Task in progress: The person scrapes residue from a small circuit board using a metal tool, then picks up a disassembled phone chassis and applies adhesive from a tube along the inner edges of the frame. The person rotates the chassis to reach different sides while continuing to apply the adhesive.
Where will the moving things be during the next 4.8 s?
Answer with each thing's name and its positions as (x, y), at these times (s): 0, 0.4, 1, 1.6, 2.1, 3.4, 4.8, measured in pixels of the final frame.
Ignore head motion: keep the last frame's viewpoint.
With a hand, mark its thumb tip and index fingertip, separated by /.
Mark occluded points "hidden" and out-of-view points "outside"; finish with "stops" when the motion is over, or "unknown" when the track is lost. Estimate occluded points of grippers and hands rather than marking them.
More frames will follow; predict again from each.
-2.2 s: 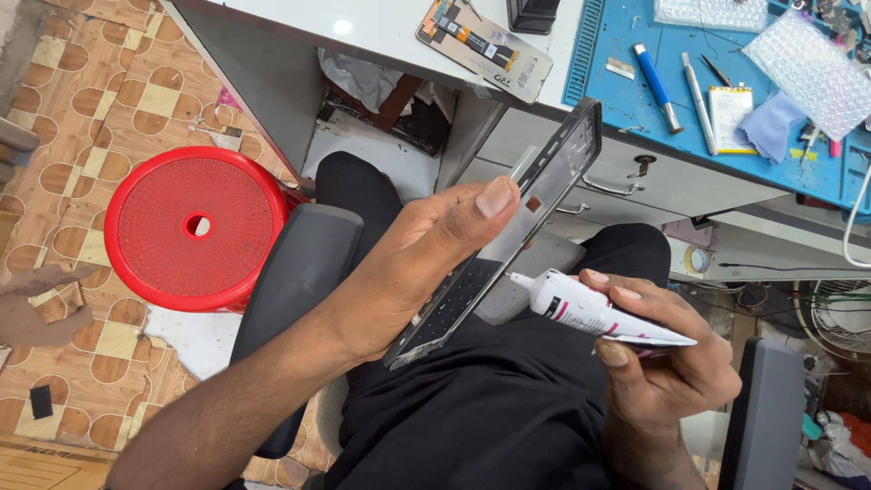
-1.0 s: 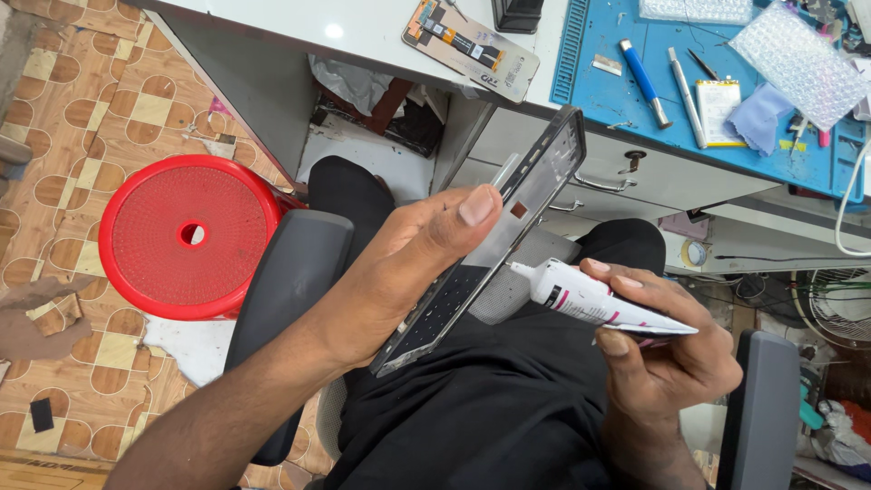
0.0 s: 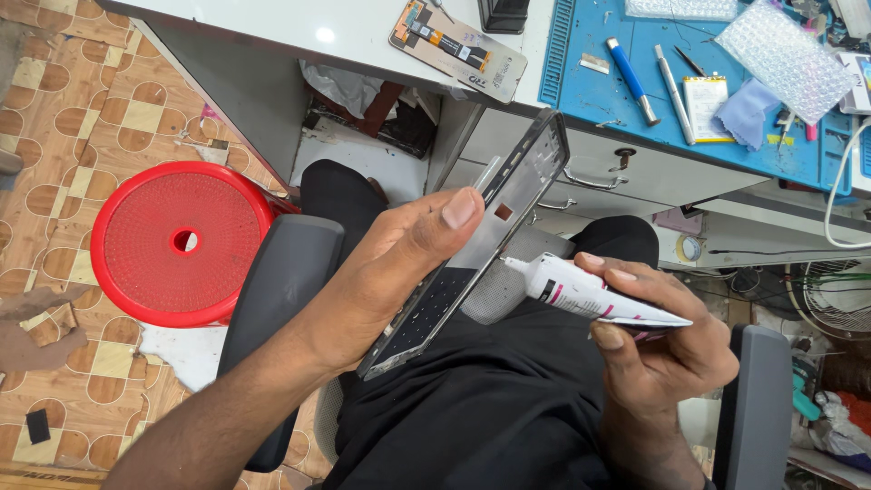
black and silver phone chassis: (467, 252) (466, 253) (495, 252) (498, 252) (518, 247) (423, 222) (435, 241)
white and pink adhesive tube: (593, 295) (599, 287) (622, 276) (607, 289) (702, 170) (528, 200) (549, 246)
left hand: (461, 192)/(512, 241) (461, 196)/(510, 241) (487, 202)/(524, 243) (502, 201)/(538, 239) (508, 199)/(536, 228) (383, 164)/(449, 177) (443, 196)/(454, 187)
right hand: (607, 321)/(629, 272) (605, 315)/(628, 268) (628, 298)/(650, 253) (613, 311)/(633, 271) (702, 175)/(719, 162) (530, 219)/(541, 187) (557, 260)/(563, 222)

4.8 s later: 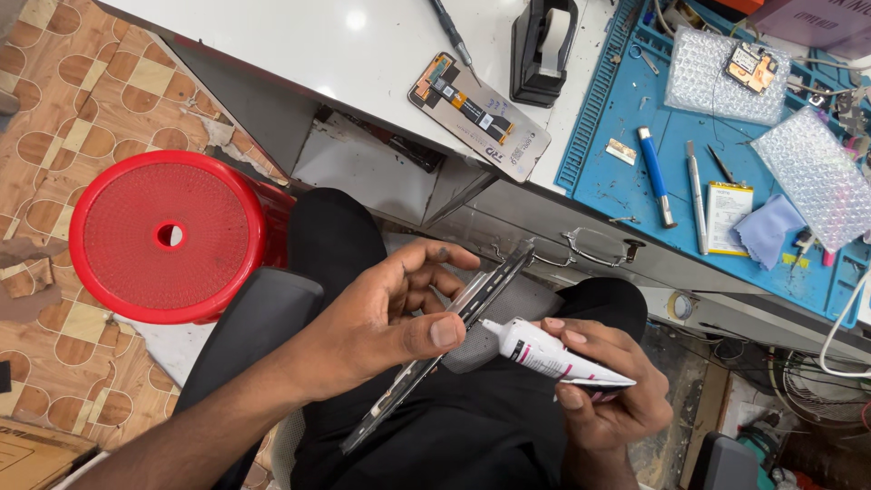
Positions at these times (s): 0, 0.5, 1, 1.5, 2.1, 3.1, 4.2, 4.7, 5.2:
white and pink adhesive tube: (558, 358) (561, 357) (562, 354) (550, 365) (562, 357) (567, 353) (565, 354) (573, 349) (578, 344)
left hand: (459, 326)/(469, 270) (455, 322)/(468, 272) (447, 325)/(466, 272) (455, 322)/(466, 271) (454, 325)/(468, 274) (446, 329)/(466, 275) (453, 329)/(467, 276) (453, 329)/(467, 276) (442, 329)/(466, 279)
right hand: (564, 380)/(577, 332) (567, 382)/(578, 329) (568, 374)/(581, 326) (553, 383)/(568, 336) (565, 381)/(581, 330) (572, 374)/(587, 327) (571, 378)/(586, 328) (578, 373)/(593, 321) (582, 365)/(600, 320)

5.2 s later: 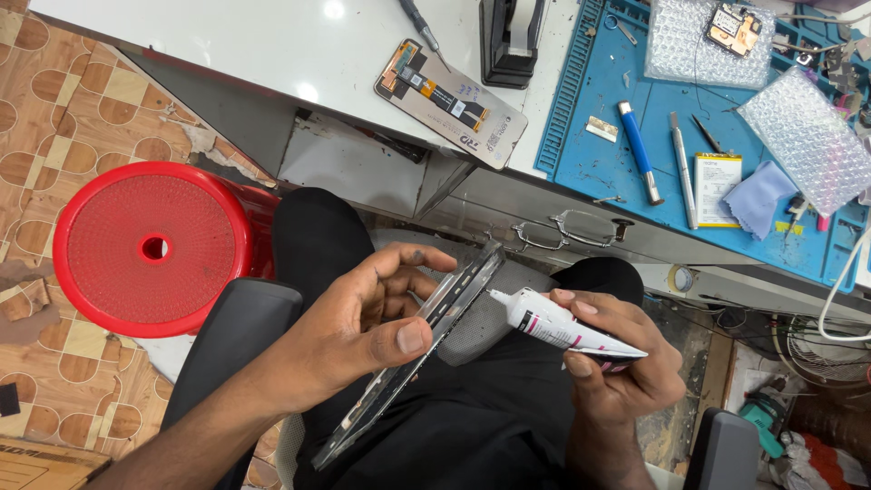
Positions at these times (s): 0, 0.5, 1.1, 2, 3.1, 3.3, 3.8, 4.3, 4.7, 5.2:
black and silver phone chassis: (411, 354) (412, 354) (412, 355) (413, 358) (402, 307) (404, 303) (410, 309) (426, 280) (389, 309) (335, 260)
white and pink adhesive tube: (566, 329) (571, 325) (574, 321) (581, 316) (615, 225) (571, 229) (571, 243) (582, 238) (552, 255) (672, 154)
left hand: (415, 328)/(448, 271) (426, 327)/(449, 271) (427, 326)/(448, 271) (418, 331)/(450, 272) (397, 252)/(444, 252) (407, 246)/(450, 252) (387, 229)/(446, 263) (453, 353)/(412, 200) (395, 371)/(401, 233) (391, 331)/(331, 151)
right hand: (570, 351)/(588, 304) (576, 348)/(592, 299) (581, 346)/(597, 295) (587, 338)/(605, 291) (586, 210)/(560, 208) (533, 247)/(520, 227) (527, 258)/(523, 252) (561, 221)/(546, 236) (545, 233)/(515, 236) (752, 144)/(723, 139)

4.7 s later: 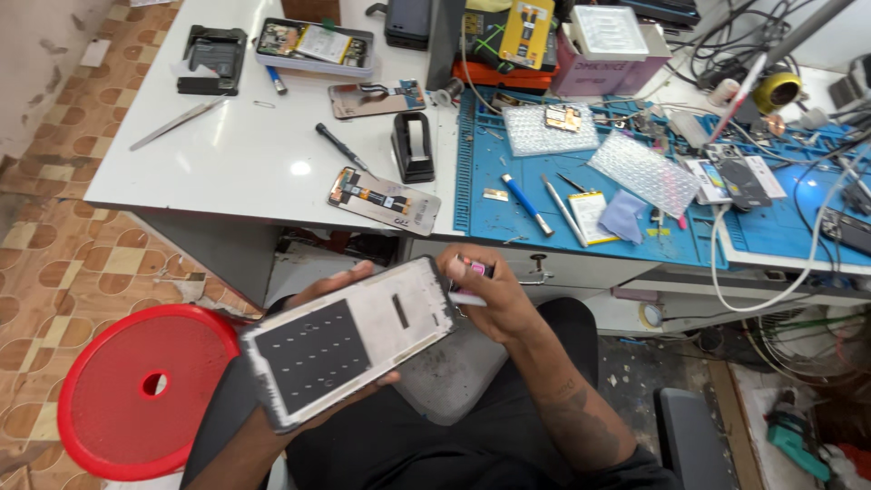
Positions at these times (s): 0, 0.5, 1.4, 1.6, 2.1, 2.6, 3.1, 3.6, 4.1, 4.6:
black and silver phone chassis: (354, 340) (307, 303) (293, 279) (294, 278) (273, 290) (204, 380) (220, 487) (252, 477) (244, 474) (242, 474)
white and pink adhesive tube: (468, 280) (542, 201) (521, 202) (527, 211) (519, 236) (485, 300) (478, 442) stops
left hand: (360, 374)/(351, 281) (351, 341)/(296, 238) (314, 338)/(304, 239) (316, 334)/(308, 238) (270, 365)/(295, 238) outside/(253, 297) outside/(237, 362) outside/(280, 373) outside/(272, 362) outside/(270, 360)
right hand: (456, 265)/(441, 275) (588, 181)/(568, 183) (510, 189)/(511, 194) (513, 198)/(522, 202) (551, 227)/(520, 222) (525, 313)/(495, 281) (511, 447)/(493, 400) (500, 448)/(485, 398) stops

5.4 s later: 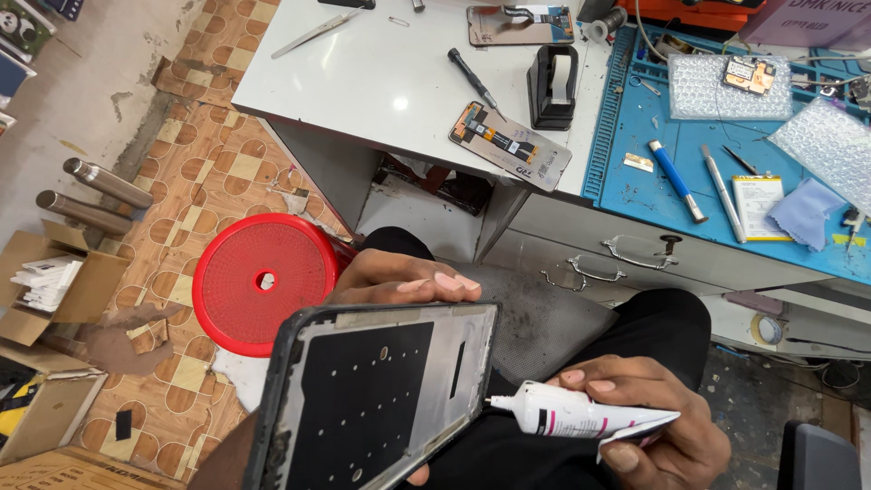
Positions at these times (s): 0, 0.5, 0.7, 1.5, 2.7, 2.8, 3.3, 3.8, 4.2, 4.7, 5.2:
white and pink adhesive tube: (585, 416) (584, 419) (586, 421) (587, 413) (585, 415) (587, 410) (588, 409) (588, 409) (593, 396) (589, 405) (594, 394)
left hand: (438, 480)/(433, 280) (427, 478)/(425, 278) (426, 480)/(425, 278) (414, 477)/(429, 280) (420, 470)/(425, 286) (417, 463)/(428, 289) (396, 433)/(439, 296) (373, 380)/(448, 294) (365, 347)/(447, 297) (360, 318)/(451, 292) (352, 302)/(441, 296)
right hand: (615, 435)/(606, 381) (618, 435)/(608, 379) (618, 436)/(606, 378) (617, 434)/(608, 377) (614, 429)/(604, 376) (615, 430)/(607, 374) (616, 432)/(608, 376) (616, 430)/(606, 377) (614, 422)/(608, 367) (618, 426)/(610, 373) (615, 415)/(611, 365)

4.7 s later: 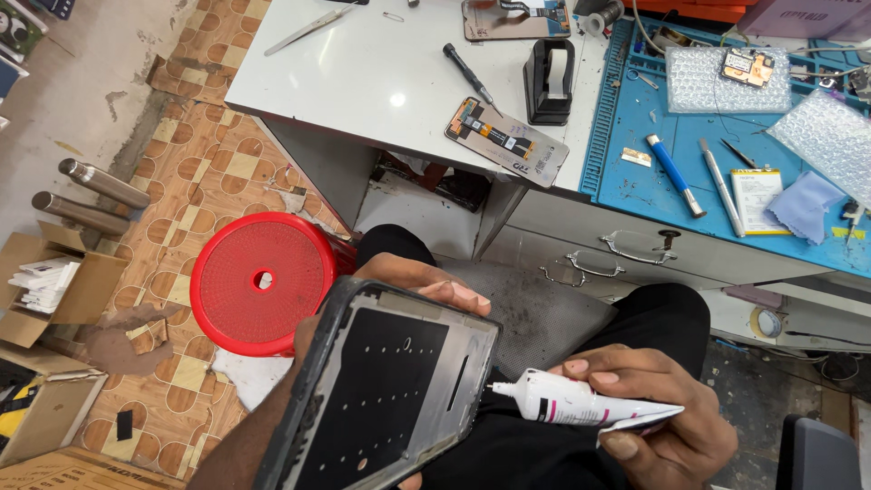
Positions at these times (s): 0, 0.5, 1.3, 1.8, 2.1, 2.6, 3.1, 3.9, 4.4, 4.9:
black and silver phone chassis: (393, 389) (395, 389) (397, 391) (397, 393) (397, 393) (397, 395) (397, 394) (398, 311) (533, 357) (565, 352)
white and pink adhesive tube: (588, 404) (593, 393) (599, 382) (594, 391) (599, 382) (601, 375) (603, 367) (623, 341) (600, 448) hidden
left hand: (355, 319)/(448, 291) (346, 303)/(437, 295) (351, 290)/(444, 294) (365, 290)/(445, 300) (362, 295)/(446, 301) (368, 296)/(446, 301) (360, 316)/(452, 300) (322, 411)/(466, 266) (417, 467)/(506, 317) (456, 458)/(523, 322)
right hand: (617, 426)/(609, 372) (614, 414)/(610, 363) (624, 406)/(617, 358) (620, 412)/(614, 357) (620, 402)/(618, 347) (623, 394)/(622, 347) (622, 388)/(624, 343) (645, 353)/(624, 321) (547, 433)/(543, 407) (562, 438)/(555, 400)

